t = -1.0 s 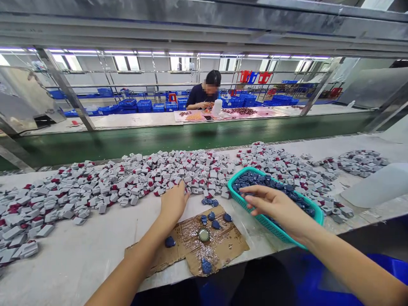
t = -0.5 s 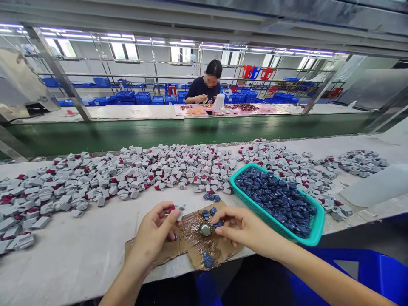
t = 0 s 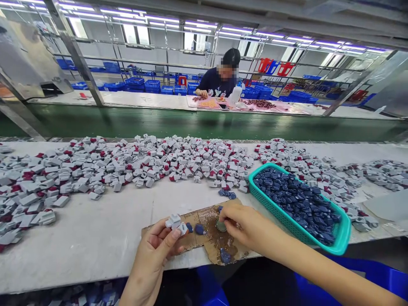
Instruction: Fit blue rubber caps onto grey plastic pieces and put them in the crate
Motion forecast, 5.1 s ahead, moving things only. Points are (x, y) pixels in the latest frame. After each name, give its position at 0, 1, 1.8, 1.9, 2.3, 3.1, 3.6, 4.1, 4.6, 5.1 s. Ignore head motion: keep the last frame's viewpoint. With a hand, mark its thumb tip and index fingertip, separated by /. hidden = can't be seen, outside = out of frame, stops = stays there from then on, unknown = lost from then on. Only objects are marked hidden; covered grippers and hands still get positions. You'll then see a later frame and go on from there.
grey plastic piece: (177, 224) (179, 234) (185, 250) (185, 250) (189, 251) (191, 249) hidden hidden hidden hidden
blue rubber cap: (236, 222) (229, 222) (204, 247) (202, 248) (205, 251) (205, 254) hidden hidden hidden hidden
grey plastic piece: hidden hidden hidden hidden hidden hidden hidden hidden (210, 193) (192, 215)
left hand: (186, 225)/(180, 217) (187, 235)/(182, 228) (199, 255)/(188, 246) (199, 256)/(187, 246) (205, 258)/(191, 251) (197, 250)/(203, 247) unknown
right hand: (229, 221)/(221, 223) (230, 222)/(222, 220) (205, 255)/(201, 248) (203, 260)/(199, 252) (205, 264)/(201, 258) (193, 185)/(166, 216) (186, 224)/(147, 257) (293, 207)/(294, 205) (302, 202)/(294, 203) (292, 206)/(286, 207)

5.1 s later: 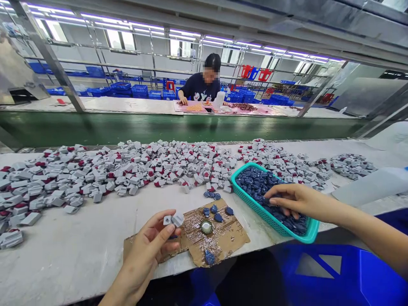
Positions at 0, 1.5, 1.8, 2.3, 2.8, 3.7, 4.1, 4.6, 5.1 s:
grey plastic piece: (174, 220) (157, 235) (157, 234) (155, 236) (160, 244) (170, 252) (177, 254) hidden hidden
blue rubber cap: hidden (213, 217) (214, 226) (212, 233) (206, 225) (181, 242) (188, 250) hidden hidden
left hand: (178, 223)/(173, 211) (167, 237)/(160, 226) (167, 235)/(161, 225) (164, 236)/(159, 226) (170, 243)/(160, 237) (183, 252)/(169, 248) (184, 252)/(186, 254) unknown
right hand: (268, 203)/(264, 204) (208, 217)/(210, 217) (209, 229)/(208, 227) (208, 239)/(211, 235) (205, 229)/(212, 235) (175, 244)/(183, 251) (173, 193)/(161, 216) (154, 262)/(134, 260) (273, 202)/(270, 203)

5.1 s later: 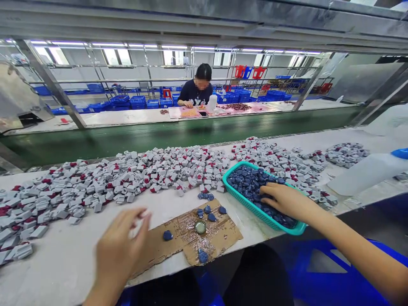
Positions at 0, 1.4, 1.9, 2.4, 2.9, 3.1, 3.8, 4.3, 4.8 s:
grey plastic piece: hidden (153, 240) (152, 260) (157, 267) (154, 265) (162, 259) (175, 264) (175, 260) (175, 275)
blue rubber cap: hidden (200, 224) (184, 230) (165, 248) (157, 257) (163, 259) (182, 263) hidden hidden
left hand: (163, 206)/(159, 201) (156, 243)/(155, 234) (159, 258)/(153, 254) (160, 266)/(157, 257) (151, 262)/(164, 261) (156, 254)/(172, 254) (174, 245)/(178, 264) (166, 246)/(179, 259) (170, 266)/(189, 266)
right hand: (264, 198)/(263, 199) (199, 226)/(207, 234) (180, 232)/(183, 234) (160, 254)/(165, 257) (136, 201)/(133, 223) (157, 202)/(148, 225) (176, 198)/(161, 220) (171, 200)/(154, 228) (169, 215)/(161, 240)

